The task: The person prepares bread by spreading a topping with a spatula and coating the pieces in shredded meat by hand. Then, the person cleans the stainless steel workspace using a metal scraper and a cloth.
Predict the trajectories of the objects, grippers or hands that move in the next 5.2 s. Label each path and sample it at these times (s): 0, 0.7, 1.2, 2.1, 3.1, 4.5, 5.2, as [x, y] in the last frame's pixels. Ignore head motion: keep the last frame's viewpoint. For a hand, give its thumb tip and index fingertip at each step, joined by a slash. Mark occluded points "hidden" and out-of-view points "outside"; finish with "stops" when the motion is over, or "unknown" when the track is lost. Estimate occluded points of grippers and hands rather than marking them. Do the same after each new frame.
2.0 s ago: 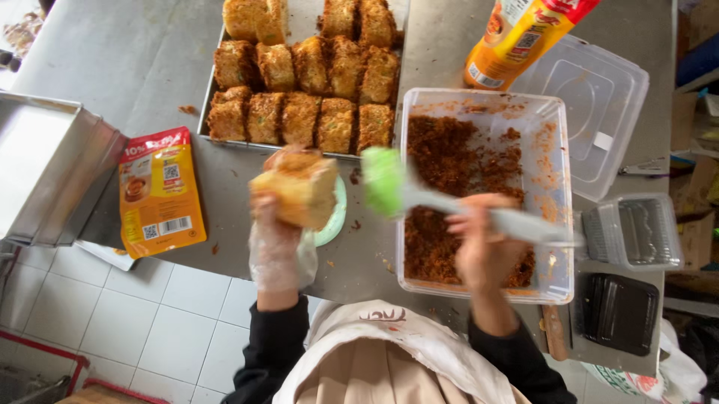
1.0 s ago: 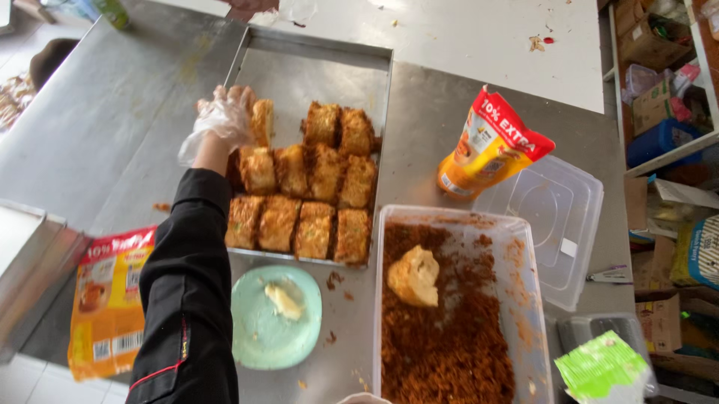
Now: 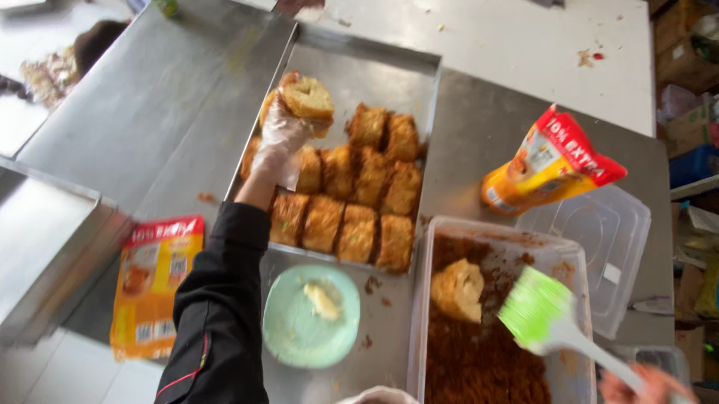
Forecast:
green silicone brush with grey handle: [579, 340] [336, 270] [393, 299] [352, 279] [395, 350] [347, 277] [420, 339]
bread roll slice: [307, 103] [274, 318] [297, 321] [250, 330] [284, 328] [264, 337] [294, 325]
left hand: [331, 120]/[299, 80] [293, 338]/[261, 299] [344, 348]/[267, 324] [291, 328]/[203, 359] [327, 339]/[252, 344] [256, 390]/[246, 329] [278, 384]/[273, 309]
right hand: [629, 363]/[627, 354] [337, 257]/[333, 260] [413, 287]/[407, 287] [352, 270]/[351, 270] [412, 340]/[402, 340] [343, 269]/[342, 269] [436, 333]/[425, 327]

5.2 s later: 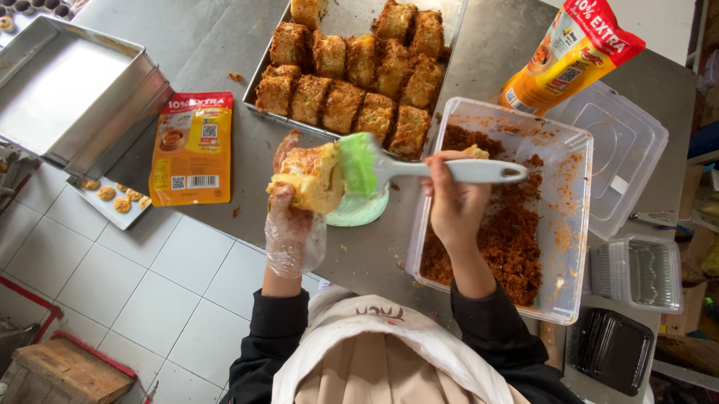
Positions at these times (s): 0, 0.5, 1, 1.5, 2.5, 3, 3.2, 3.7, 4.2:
green silicone brush with grey handle: [421, 169] [388, 158] [387, 152] [372, 202] [652, 321] [576, 253] [547, 227] [476, 164] [367, 159]
bread roll slice: [308, 177] [277, 187] [278, 185] [299, 175] [434, 264] [440, 270] stops
bread roll slice: [308, 10] [308, 10] [308, 10] [308, 10] [308, 10] [307, 0] [310, 5] [249, 76] [307, 228]
left hand: [291, 194]/[291, 150] [247, 199]/[257, 163] [246, 195]/[254, 164] [272, 181]/[287, 145] [455, 273]/[489, 232] outside [320, 14]/outside [293, 76]/[273, 50] [317, 245]/[294, 203]
right hand: [437, 161]/[428, 161] [393, 149]/[386, 152] [396, 143]/[389, 146] [381, 205]/[379, 203] [689, 348]/[657, 342] unknown

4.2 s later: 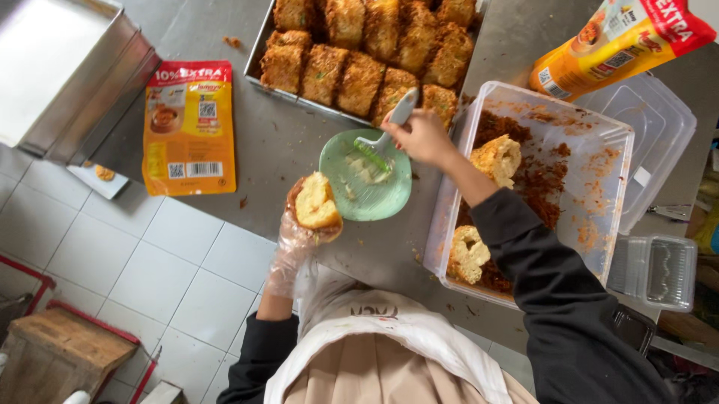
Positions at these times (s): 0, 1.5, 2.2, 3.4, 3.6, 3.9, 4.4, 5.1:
green silicone brush with grey handle: [385, 138] [492, 207] [487, 194] [484, 231] [457, 241] [447, 196] [439, 241] [395, 157]
bread roll slice: [316, 205] [349, 164] [336, 176] [303, 174] [318, 177] [313, 177] [334, 166] [299, 176]
left hand: [331, 230]/[304, 183] [381, 200]/[338, 163] [374, 208]/[320, 172] [326, 221]/[297, 148] [345, 227]/[285, 159] [317, 227]/[327, 167] [350, 208]/[335, 157] [311, 192]/[291, 165]
right hand: [387, 124]/[386, 127] [511, 189]/[493, 187] [515, 183]/[503, 183] [512, 218]/[499, 213] [471, 235]/[462, 233] [495, 199]/[482, 196] [463, 261]/[463, 253] [393, 144]/[393, 144]

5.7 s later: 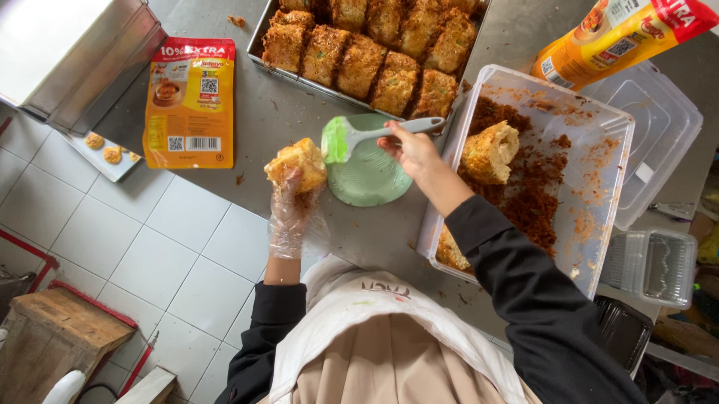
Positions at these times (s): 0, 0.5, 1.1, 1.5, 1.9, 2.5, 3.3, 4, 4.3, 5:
green silicone brush with grey handle: [376, 132] [387, 165] [431, 165] [409, 178] [413, 177] [424, 170] [391, 168] stops
bread roll slice: [489, 154] [489, 154] [489, 154] [489, 154] [489, 154] [489, 154] [489, 154] [501, 163] [492, 166] [485, 187]
bread roll slice: [297, 166] [292, 153] [302, 175] [293, 171] [309, 184] [296, 166] [541, 246] [532, 259] stops
left hand: [294, 172]/[291, 154] [302, 167]/[282, 138] [277, 194]/[297, 152] [276, 190]/[289, 154] [285, 191]/[300, 156] [269, 182]/[292, 141] [530, 271]/[567, 221] [506, 204]/[554, 134] [502, 194]/[535, 140] [491, 213]/[548, 193]
right hand: [390, 124]/[383, 128] [407, 164]/[398, 159] [442, 166]/[435, 161] [436, 180]/[427, 173] [445, 184]/[436, 177] [427, 169]/[424, 166] [608, 282]/[616, 257] [527, 171]/[535, 130] [530, 156]/[534, 122] [492, 170]/[483, 137]

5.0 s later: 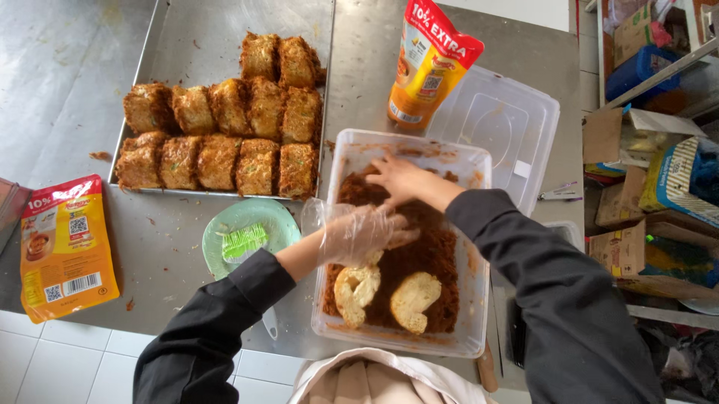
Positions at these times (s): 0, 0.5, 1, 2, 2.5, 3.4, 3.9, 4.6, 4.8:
bread roll slice: [362, 241] [400, 229] [394, 229] stops
brown shredded meat: [410, 256] [435, 237] [430, 258] [420, 266] [413, 269] [417, 247] [402, 258] [402, 255] [407, 259]
left hand: [376, 265]/[418, 230] [400, 252]/[427, 206] [384, 209]/[393, 173] [367, 206]/[373, 172] [365, 214]/[370, 175] [364, 223]/[368, 184] [359, 224]/[367, 188] [359, 236]/[363, 196] [357, 240]/[362, 197]
right hand: [386, 209]/[368, 180] [445, 220]/[424, 196] [404, 213]/[409, 200] [378, 261]/[379, 255] [369, 297]/[347, 272] [435, 233]/[419, 208] [364, 295]/[351, 274] [361, 288]/[367, 280] [409, 228]/[416, 222]

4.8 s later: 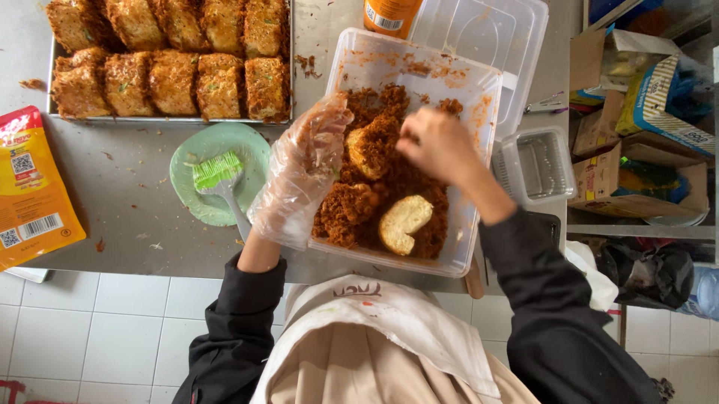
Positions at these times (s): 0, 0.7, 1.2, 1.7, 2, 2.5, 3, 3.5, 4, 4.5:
bread roll slice: [372, 149] [372, 149] [372, 149] [372, 149] [372, 149] [372, 149] [372, 149] [372, 149] [372, 149] [381, 137]
brown shredded meat: [393, 182] [400, 177] [405, 176] [412, 189] [405, 192] [399, 192] [396, 189] [395, 180] stops
left hand: [339, 158]/[341, 105] [341, 179]/[344, 125] [358, 185]/[368, 132] [350, 180]/[354, 134] [356, 182]/[364, 139] [339, 153]/[355, 141] [354, 170]/[361, 141] [381, 219]/[389, 187] [378, 228]/[370, 203] [376, 152]/[380, 120]
right hand: [394, 148]/[401, 143] [385, 117]/[378, 114] [406, 184]/[418, 140] [430, 201]/[411, 181] [415, 218]/[410, 199] [394, 234]/[387, 220] [388, 232]/[390, 220] [413, 223]/[409, 201] [404, 222]/[403, 201] [380, 145]/[381, 128]

